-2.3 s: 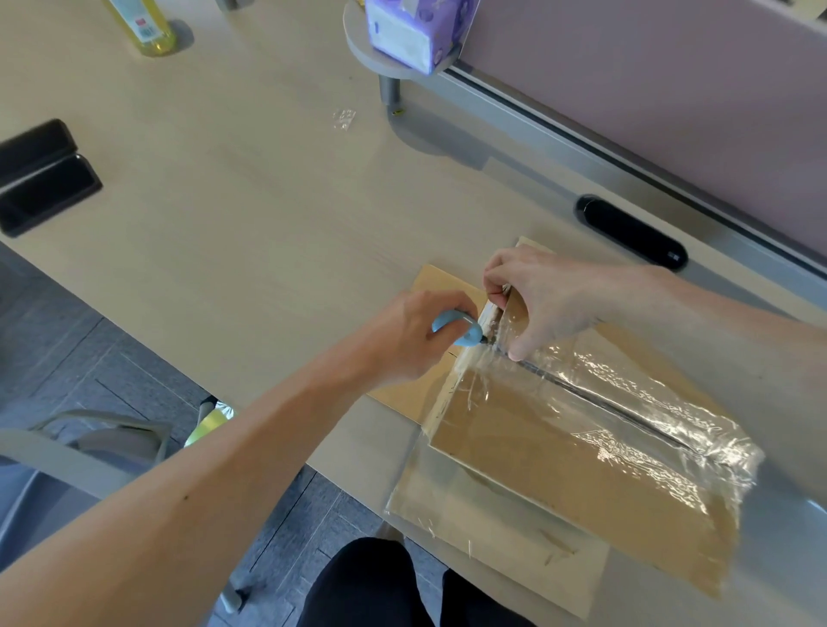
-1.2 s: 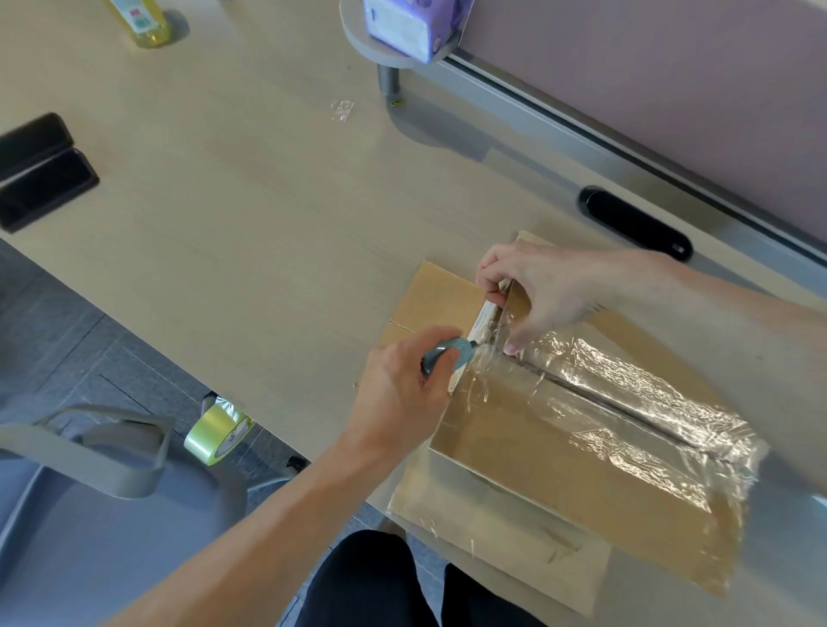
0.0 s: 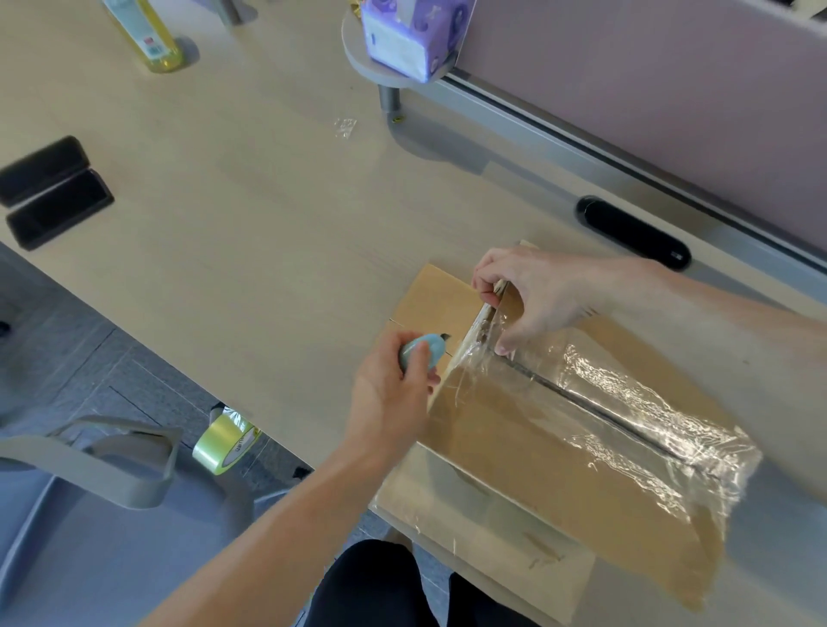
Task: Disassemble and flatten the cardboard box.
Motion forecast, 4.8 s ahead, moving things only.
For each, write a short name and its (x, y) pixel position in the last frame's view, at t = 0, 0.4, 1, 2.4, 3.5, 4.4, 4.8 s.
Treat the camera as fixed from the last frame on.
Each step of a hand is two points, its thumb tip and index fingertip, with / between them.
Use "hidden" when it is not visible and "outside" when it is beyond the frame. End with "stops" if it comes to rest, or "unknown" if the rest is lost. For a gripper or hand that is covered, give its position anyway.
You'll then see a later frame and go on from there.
brown cardboard box: (569, 424) (577, 426) (588, 425) (575, 421) stops
small light blue box cutter: (423, 352) (437, 356) (432, 354) (440, 347) (450, 340) (457, 347) (457, 347)
left hand: (419, 343)/(434, 341) (435, 351)/(448, 351) (426, 354)/(435, 348) (437, 343)/(456, 335) (450, 332)/(467, 331) stops
right hand: (493, 353)/(499, 309) (479, 370)/(500, 324) (472, 377)/(494, 357) (478, 348)/(484, 352) (477, 352)/(485, 353) (480, 355)/(492, 363) (478, 360)/(491, 367)

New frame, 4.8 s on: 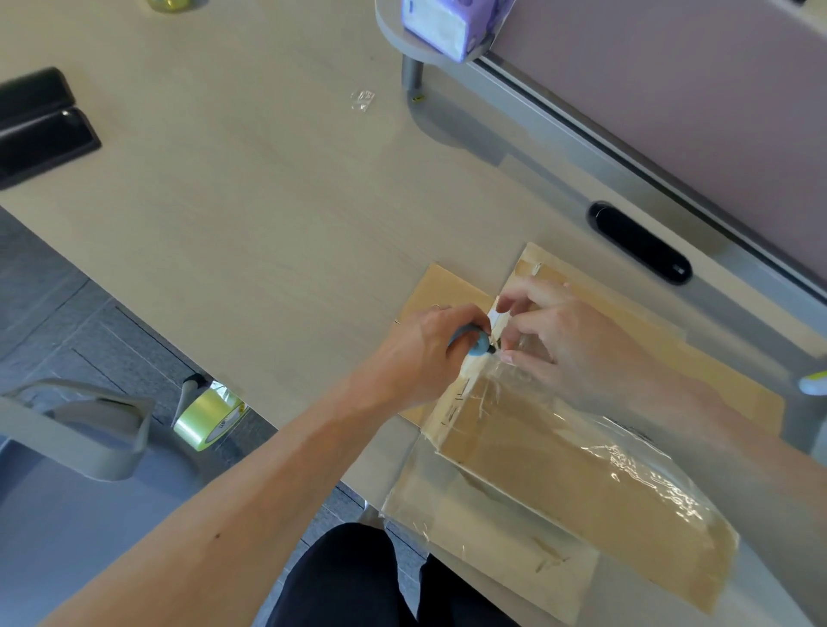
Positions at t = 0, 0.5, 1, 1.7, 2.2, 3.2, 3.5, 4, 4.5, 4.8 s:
brown cardboard box: (594, 420) (597, 424) (595, 429) (593, 429) (593, 428) (609, 434) (636, 451) (615, 451) (624, 452) (630, 449)
small light blue box cutter: (473, 340) (474, 341) (461, 344) (474, 349) (480, 347) (504, 336) (512, 349) (682, 448) (753, 506) (760, 512)
left hand: (468, 325)/(486, 331) (470, 330)/(486, 334) (458, 335)/(477, 337) (472, 341)/(489, 340) (477, 338)/(491, 337) (500, 325)/(509, 338) (507, 339)/(513, 349) (678, 443)/(680, 442) (752, 508)/(748, 496) (754, 508)/(756, 502)
right hand: (497, 354)/(512, 363) (494, 374)/(503, 351) (509, 380)/(523, 332) (507, 377)/(513, 332) (506, 376)/(511, 331) (764, 494)/(786, 497) (751, 522)/(738, 507) (718, 525)/(734, 519) (720, 507)/(730, 520) (732, 510)/(738, 522)

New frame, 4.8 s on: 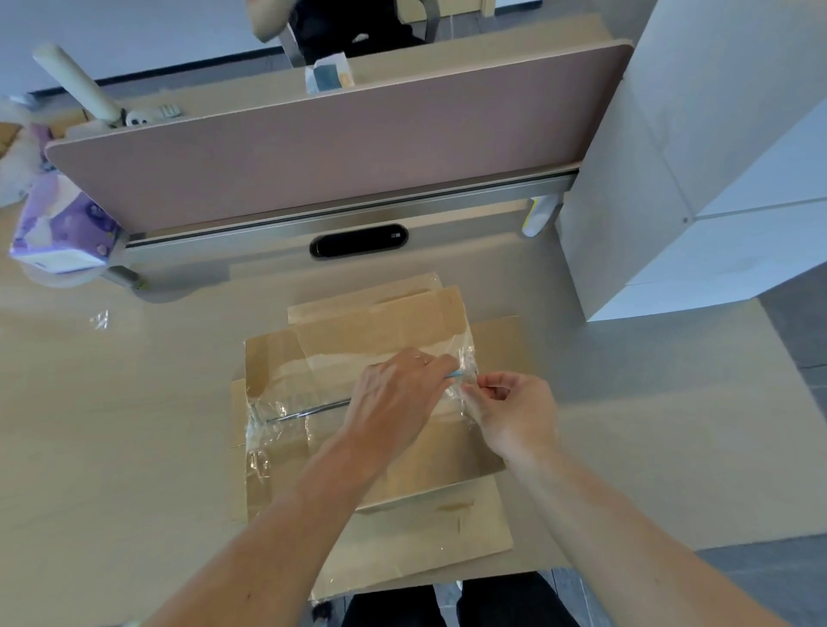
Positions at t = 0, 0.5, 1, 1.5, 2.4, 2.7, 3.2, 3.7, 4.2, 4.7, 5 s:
brown cardboard box: (368, 407) (370, 401) (372, 401) (381, 399) (406, 382) (398, 383) (403, 389) (396, 388) stops
small light blue box cutter: (455, 375) (464, 368) (454, 366) (388, 379) (252, 381) (284, 378) (281, 371) (277, 362) (247, 392) (234, 369) (370, 395)
left hand: (449, 376)/(448, 371) (462, 367)/(461, 360) (452, 360)/(456, 357) (383, 378)/(388, 377) (249, 380)/(254, 375) (282, 374)/(286, 373) (276, 369)/(278, 371) (272, 362)/(275, 361) (252, 385)/(257, 386) (236, 366)/(245, 361) (384, 399)/(388, 387)
right hand: (461, 382)/(473, 385) (469, 376)/(473, 383) (474, 377)/(476, 384) (476, 376)/(477, 380) (474, 369)/(495, 357) (378, 392)/(399, 329) (318, 410)/(350, 385) (302, 411)/(339, 384) (312, 404)/(345, 381) (324, 406)/(358, 341) (372, 371)/(359, 394)

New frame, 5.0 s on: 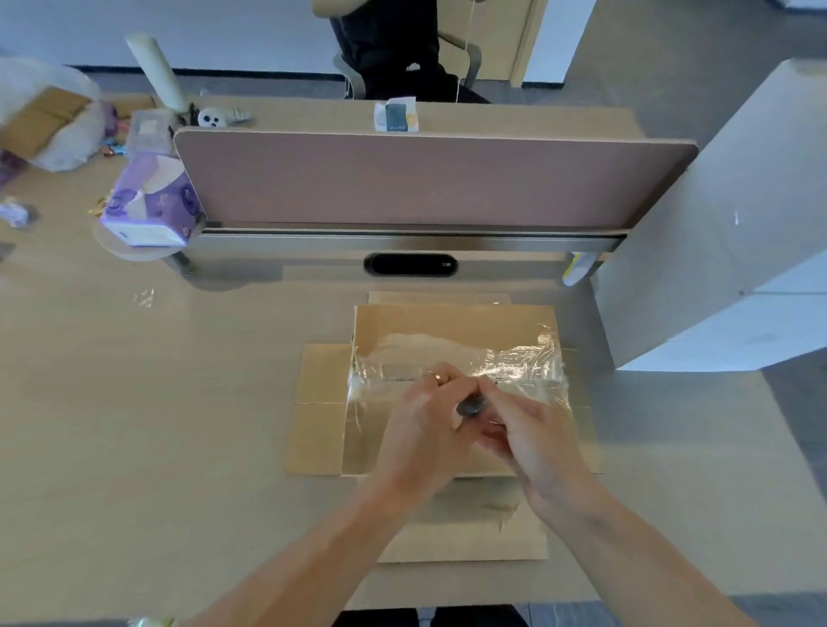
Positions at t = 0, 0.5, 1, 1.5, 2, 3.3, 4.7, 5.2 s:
brown cardboard box: (455, 401) (455, 401) (455, 401) (455, 401) (463, 408) (466, 436) (456, 397) (453, 399)
small light blue box cutter: (472, 405) (670, 508) (617, 561) (608, 551) stops
left hand: (485, 411)/(490, 399) (530, 437)/(500, 379) (531, 436)/(498, 383) (529, 438)/(497, 384) (399, 405)/(373, 398) (448, 415)/(432, 349) (419, 346)/(412, 349) (353, 334)/(368, 292)
right hand: (482, 382)/(465, 402) (675, 505)/(676, 501) (620, 554)/(627, 556) (622, 533)/(641, 531) (585, 392)/(567, 394) (512, 414)/(526, 355) (547, 425)/(482, 402) (539, 413)/(491, 403)

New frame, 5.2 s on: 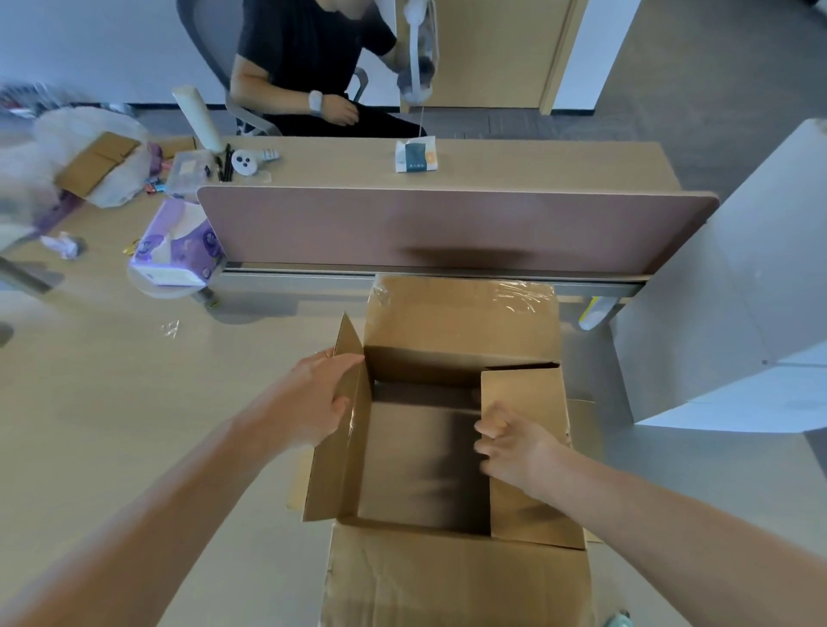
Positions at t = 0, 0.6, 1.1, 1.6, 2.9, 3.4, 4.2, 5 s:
brown cardboard box: (452, 450) (437, 456) (427, 424) (431, 418) (400, 313) (384, 439) (397, 460) (410, 448)
left hand: (345, 388)/(364, 345) (359, 410)/(388, 363) (361, 473)/(394, 423) (324, 438)/(375, 408) (234, 280)/(271, 220) (270, 541)/(321, 495) (402, 475)/(393, 428) (382, 413)/(373, 370)
right hand: (540, 474)/(491, 458) (535, 429)/(510, 404) (505, 344)/(531, 344) (509, 335)/(529, 341) (567, 286)/(550, 272) (519, 562)/(484, 520) (435, 465)/(451, 415) (468, 414)/(495, 378)

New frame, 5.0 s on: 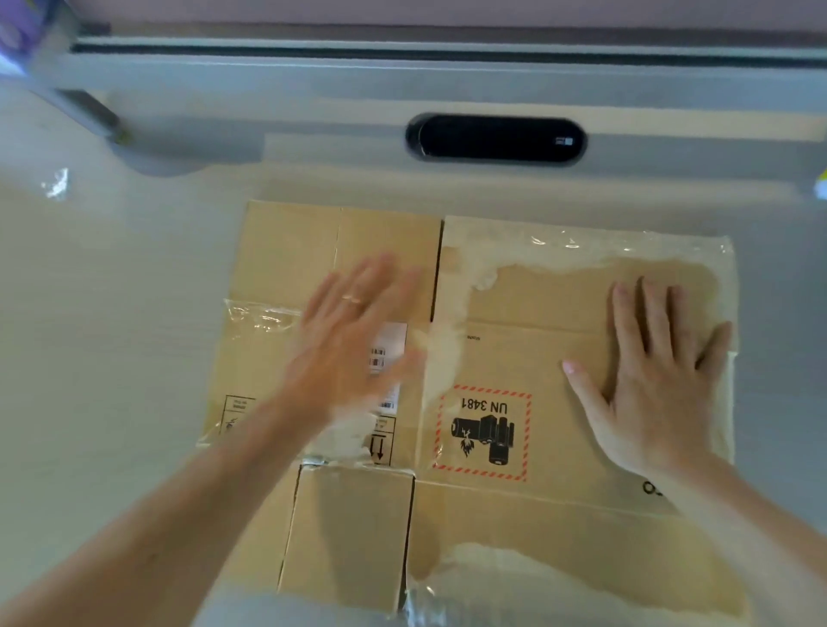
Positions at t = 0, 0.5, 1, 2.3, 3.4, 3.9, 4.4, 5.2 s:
brown cardboard box: (465, 407) (458, 422) (450, 431) outside hidden hidden hidden hidden
left hand: (417, 346)/(401, 266) (357, 400)/(327, 315) (462, 473)/(451, 390) (162, 538)/(168, 489) unknown
right hand: (576, 355)/(631, 290) (571, 430)/(615, 354) (512, 509)/(554, 429) (478, 475)/(510, 471) unknown

